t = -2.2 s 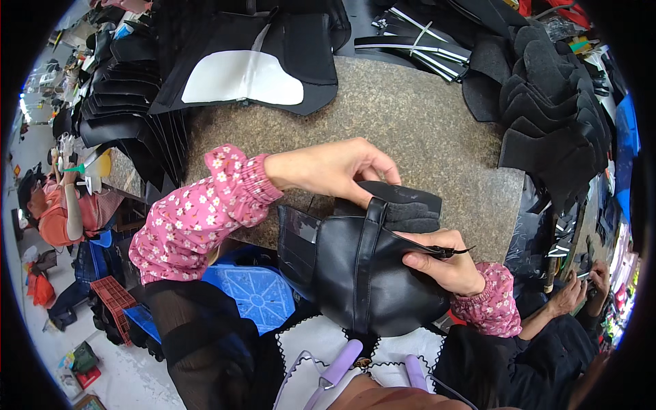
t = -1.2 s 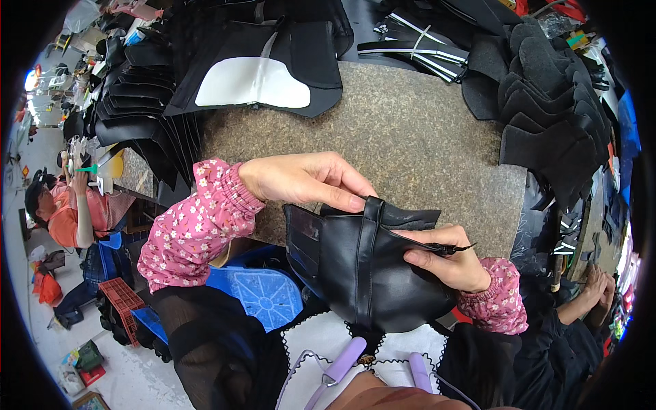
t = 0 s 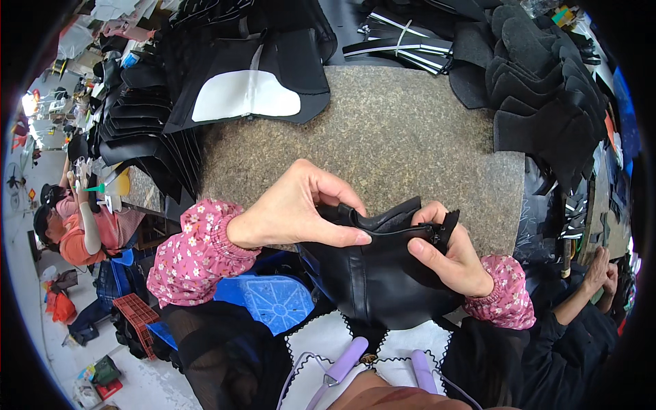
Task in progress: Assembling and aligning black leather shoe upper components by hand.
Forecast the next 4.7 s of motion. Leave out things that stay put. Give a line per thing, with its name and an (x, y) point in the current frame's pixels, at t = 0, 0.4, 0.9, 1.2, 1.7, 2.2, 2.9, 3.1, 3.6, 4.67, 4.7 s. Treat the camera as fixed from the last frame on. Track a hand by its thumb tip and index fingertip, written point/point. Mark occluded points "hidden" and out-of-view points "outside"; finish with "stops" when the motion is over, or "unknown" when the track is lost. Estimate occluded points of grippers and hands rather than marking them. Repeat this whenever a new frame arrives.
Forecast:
black leather boot upper: (377, 266) (377, 266) (375, 268) (375, 267) (372, 260) (384, 245) (377, 263) (373, 265) (375, 266) (382, 264) (382, 266)
left hand: (358, 243)/(360, 226) (352, 241)/(360, 224) (345, 249)/(348, 234) (345, 249)/(341, 233) (363, 248)/(359, 235) (368, 242)/(361, 203) (375, 249)/(372, 232) (379, 256)/(377, 241) (386, 250)/(381, 237) (389, 246)/(378, 233) (391, 246)/(382, 232)
right hand: (407, 246)/(405, 227) (406, 244)/(400, 220) (398, 239)/(389, 198) (397, 241)/(388, 219) (401, 243)/(401, 223) (433, 243)/(448, 230) (421, 257)/(421, 240) (421, 262)/(421, 246) (413, 250)/(414, 237) (415, 248)/(419, 232) (413, 249)/(418, 233)

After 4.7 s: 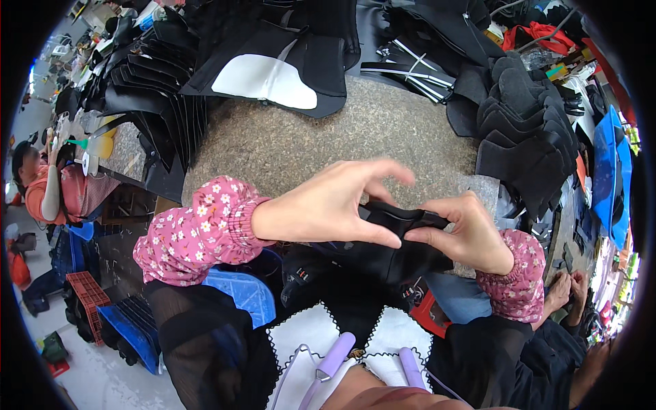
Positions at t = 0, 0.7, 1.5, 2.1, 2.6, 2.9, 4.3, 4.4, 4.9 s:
black leather boot upper: (381, 251) (374, 270) (373, 281) (400, 273) (453, 82) (375, 205) (382, 222) (382, 225) (379, 229)
left hand: (394, 230)/(386, 218) (402, 250)/(397, 235) (401, 282)/(393, 262) (426, 269)/(418, 250) (390, 172)/(425, 143) (343, 266)/(357, 243) (370, 228)/(369, 206) (362, 219)/(357, 199) (352, 202)/(346, 190)
right hand: (409, 237)/(413, 226) (422, 267)/(425, 245) (442, 271)/(446, 260) (458, 252)/(471, 240) (466, 194)/(462, 158) (379, 275)/(378, 252) (406, 214)/(419, 203) (407, 216)/(421, 204) (403, 216)/(426, 210)

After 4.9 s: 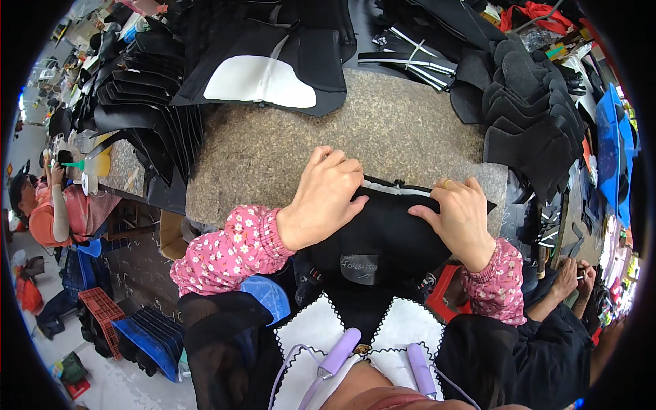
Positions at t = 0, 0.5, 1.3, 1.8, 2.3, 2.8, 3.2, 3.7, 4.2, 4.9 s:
left hand: (360, 201)/(354, 190) (359, 212)/(354, 191) (358, 211)/(356, 195) (350, 241)/(373, 224) (350, 256)/(360, 239) (360, 227)/(367, 217) (356, 243)/(364, 218) (368, 220)/(365, 199) (365, 216)/(361, 200) (366, 238)/(385, 223)
right hand: (413, 212)/(436, 204) (418, 221)/(436, 206) (415, 217)/(434, 211) (414, 216)/(436, 211) (418, 230)/(427, 220) (419, 256)/(412, 247) (424, 258)/(429, 243) (421, 229)/(435, 221) stops

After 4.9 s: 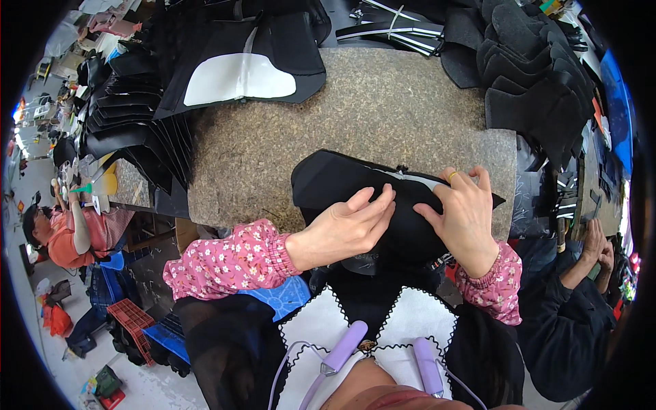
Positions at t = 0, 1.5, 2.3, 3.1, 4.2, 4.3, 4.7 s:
black leather boot upper: (392, 213) (380, 211) (379, 208) (374, 205) (380, 210) stops
left hand: (368, 222)/(386, 204) (386, 241)/(414, 215) (402, 239)/(436, 215) (403, 241)/(428, 218) (374, 250)/(396, 210) (374, 250)/(396, 210) (326, 159)/(314, 125)
right hand: (423, 208)/(436, 195) (452, 199)/(461, 196) (470, 193)/(471, 194) (466, 195)/(489, 174) (399, 205)/(422, 185) (394, 194)/(412, 176) (395, 188)/(412, 173)

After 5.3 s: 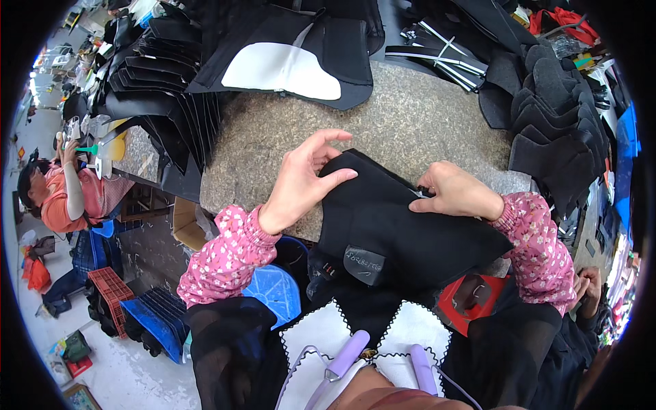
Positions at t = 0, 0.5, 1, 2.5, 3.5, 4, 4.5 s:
left hand: (351, 177)/(347, 137) (344, 170)/(342, 149) (346, 166)/(341, 145) (345, 165)/(344, 141) (338, 157)/(338, 148) (339, 209)/(363, 195) (343, 219)/(368, 196)
right hand: (414, 207)/(425, 194) (415, 207)/(426, 195) (405, 201)/(426, 190) (406, 195)/(381, 179) (405, 194)/(381, 179) (406, 194)/(381, 180) (468, 107)/(450, 88)

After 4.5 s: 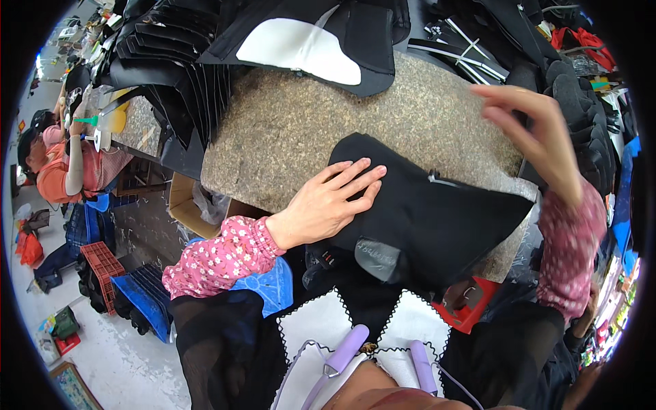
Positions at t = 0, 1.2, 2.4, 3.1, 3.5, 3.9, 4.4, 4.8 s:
black leather boot upper: (418, 215) (429, 209) (364, 209) (400, 186) (426, 182) (412, 185) (410, 183) (407, 177)
left hand: (349, 209)/(376, 187) (413, 172)/(403, 158) (379, 176)/(381, 157) (414, 155)/(386, 138) (428, 151)/(407, 132) (421, 173)/(439, 142) (402, 214)/(436, 192) (407, 208)/(443, 191)
right hand: (490, 110)/(475, 89) (371, 266)/(388, 218) (391, 218)/(408, 176) (441, 211)/(496, 183) (369, 257)/(389, 214) (417, 210)/(437, 182) (445, 177)/(466, 149) (472, 160)/(491, 138)

